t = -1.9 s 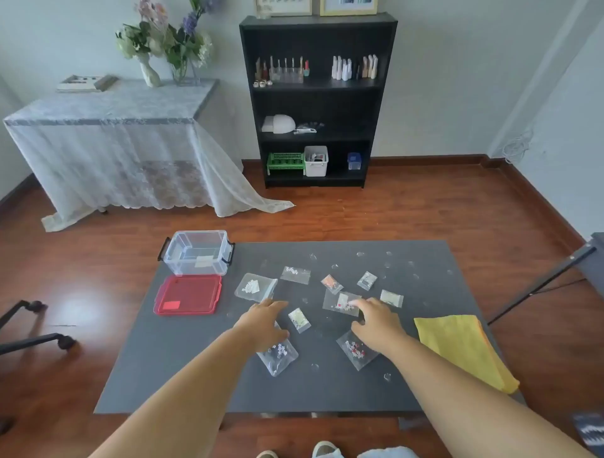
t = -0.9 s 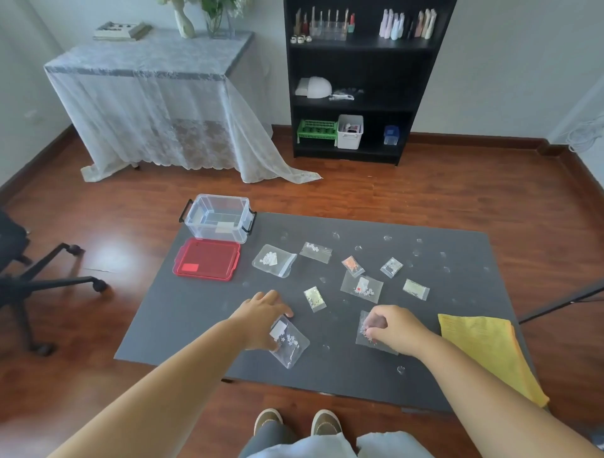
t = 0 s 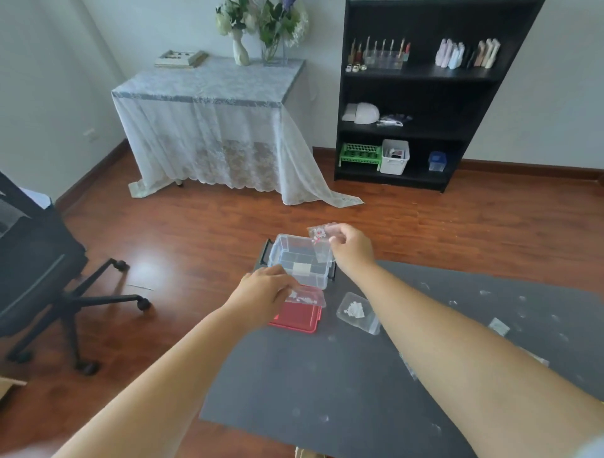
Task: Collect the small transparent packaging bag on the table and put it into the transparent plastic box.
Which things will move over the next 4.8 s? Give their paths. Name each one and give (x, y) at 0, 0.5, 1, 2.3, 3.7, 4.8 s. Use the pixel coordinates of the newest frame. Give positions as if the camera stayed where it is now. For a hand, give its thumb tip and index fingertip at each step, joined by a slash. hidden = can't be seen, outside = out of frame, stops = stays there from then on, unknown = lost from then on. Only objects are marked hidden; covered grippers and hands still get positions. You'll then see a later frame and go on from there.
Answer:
large clear bag of silvery beads: (304, 297) (295, 261) hidden hidden hidden hidden
clear bag of white beads: (358, 312) (358, 312) (358, 312) (366, 323) hidden hidden
left hand: (285, 286)/(300, 288) (283, 240)/(296, 240) (292, 252)/(305, 252) (365, 308)/(370, 311) (295, 253)/(298, 245) (382, 336)/(391, 323)
right hand: (339, 238)/(326, 230) (335, 246)/(325, 227) (402, 294)/(398, 274) (430, 320)/(431, 305) (333, 244)/(316, 237) (467, 337)/(455, 324)

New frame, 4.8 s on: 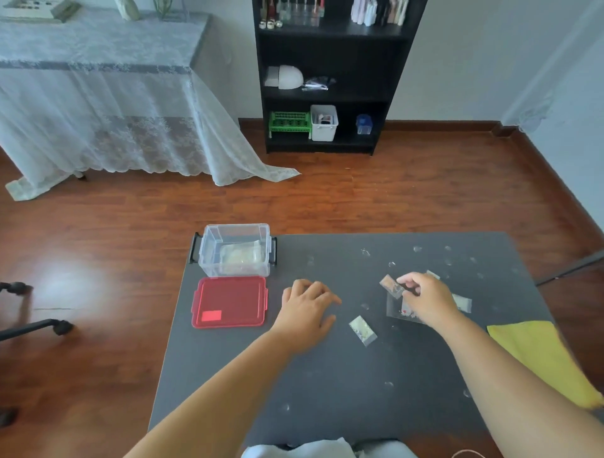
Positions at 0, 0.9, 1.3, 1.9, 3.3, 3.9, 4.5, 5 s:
small bag of yellow-green beads: (362, 330) (352, 327) (290, 289) hidden hidden hidden hidden hidden
small bag of orange beads: (391, 285) hidden hidden hidden (398, 293) (390, 295) (386, 296) (349, 285)
clear bag of pink and white beads: (403, 308) (404, 292) (300, 245) hidden hidden hidden hidden hidden
small bag of silver beads: (432, 276) (432, 276) (432, 276) (432, 276) (432, 276) (430, 284) (427, 283) (385, 271)
left hand: (332, 314)/(339, 299) (347, 326)/(350, 326) (277, 289)/(288, 284) (222, 246)/(223, 246) (399, 292)/(400, 283) (388, 295)/(388, 283) (383, 299)/(391, 298) (354, 281)/(358, 273)
right hand: (407, 295)/(396, 286) (405, 290)/(388, 287) (306, 240)/(284, 233) (274, 236)/(250, 221) (464, 313)/(457, 307) (452, 289)/(441, 290) (439, 292)/(436, 281) (394, 277)/(396, 276)

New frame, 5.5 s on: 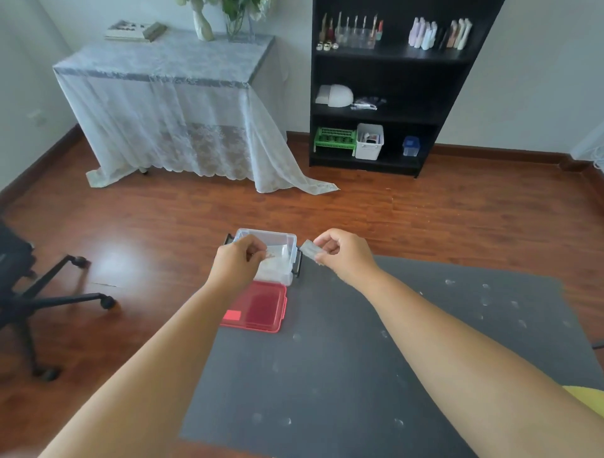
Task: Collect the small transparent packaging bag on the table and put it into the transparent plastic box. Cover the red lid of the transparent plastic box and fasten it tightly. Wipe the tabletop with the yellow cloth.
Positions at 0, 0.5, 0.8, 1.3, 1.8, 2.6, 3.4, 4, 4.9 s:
small bag of silver beads: (311, 250) (273, 250) hidden hidden hidden hidden hidden hidden hidden
red plastic lid: (253, 306) (253, 306) (253, 306) (250, 305) (248, 312) (259, 249) stops
yellow cloth: (587, 398) (587, 398) (587, 398) (587, 398) (587, 398) (587, 398) (587, 398) (587, 398) (576, 439)
left hand: (262, 254)/(264, 253) (251, 249)/(255, 247) (223, 268)/(228, 261) (216, 300)/(215, 291) (207, 320)/(207, 312) (228, 252)/(226, 244) (227, 250)/(232, 258) (227, 250)/(230, 259) (375, 373)/(378, 361)
right hand: (317, 256)/(314, 248) (278, 255)/(276, 241) (284, 257)/(279, 241) (288, 309)/(294, 293) (287, 323)/(278, 310) (291, 250)/(297, 238) (292, 249)/(294, 258) (294, 252)/(305, 243) (553, 399)/(563, 383)

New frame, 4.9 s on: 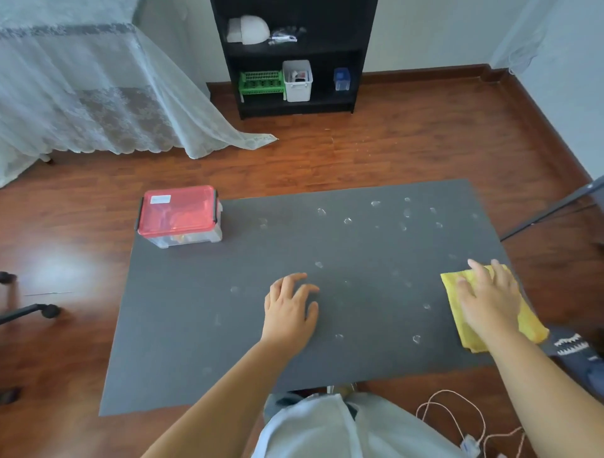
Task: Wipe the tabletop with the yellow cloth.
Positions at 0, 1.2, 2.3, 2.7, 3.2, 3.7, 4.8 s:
yellow cloth: (489, 308) (428, 248) (404, 259) (377, 217) (449, 256) (442, 226) (469, 241)
left hand: (312, 301)/(315, 290) (315, 288)/(304, 263) stops
right hand: (464, 281)/(472, 266) (390, 247)/(397, 228) (379, 275)/(373, 254) (350, 223)/(348, 207) (421, 260)/(422, 240) (414, 232)/(413, 213) (438, 240)/(444, 220)

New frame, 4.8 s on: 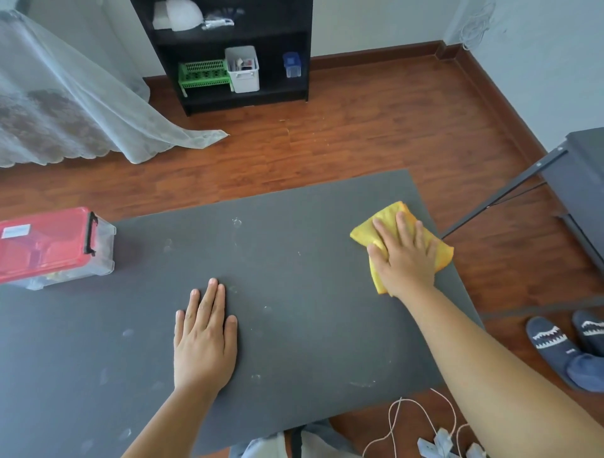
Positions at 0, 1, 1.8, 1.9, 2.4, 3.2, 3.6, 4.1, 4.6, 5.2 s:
yellow cloth: (400, 246) (409, 311) (321, 320) (293, 343) (250, 299) (145, 328) (97, 393) (200, 333) (207, 276) (180, 257)
left hand: (229, 316)/(218, 287) (226, 315)/(217, 287) (86, 374)/(88, 346) (61, 392)/(62, 363) (41, 412)/(28, 378) (26, 416)/(24, 381) (2, 423)/(7, 386) (39, 407)/(32, 372) (114, 344)/(107, 312) (135, 320)/(131, 294)
right hand: (373, 245)/(379, 220) (377, 318)/(375, 289) (289, 339)/(289, 302) (261, 368)/(260, 326) (219, 316)/(220, 284) (110, 352)/(101, 326) (60, 441)/(43, 415) (161, 348)/(166, 314) (167, 288)/(176, 256) (142, 251)/(144, 228)

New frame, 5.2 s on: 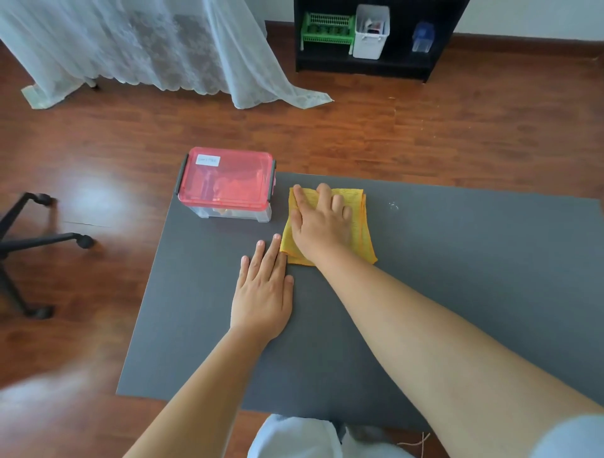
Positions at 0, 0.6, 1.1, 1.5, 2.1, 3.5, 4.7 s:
yellow cloth: (327, 226) (327, 209) (399, 223) (412, 249) (447, 222) (454, 323) outside
left hand: (286, 275)/(281, 248) (286, 273)/(280, 241) (300, 274)/(294, 240) (306, 272)/(299, 239) (305, 273)/(300, 239) (357, 289)/(349, 254) (434, 318)/(424, 279)
right hand: (298, 210)/(301, 187) (299, 193)/(300, 171) (372, 201)/(375, 181) (376, 250)/(386, 223) (410, 212)/(423, 189) (411, 326)/(414, 291) (559, 382)/(567, 345)

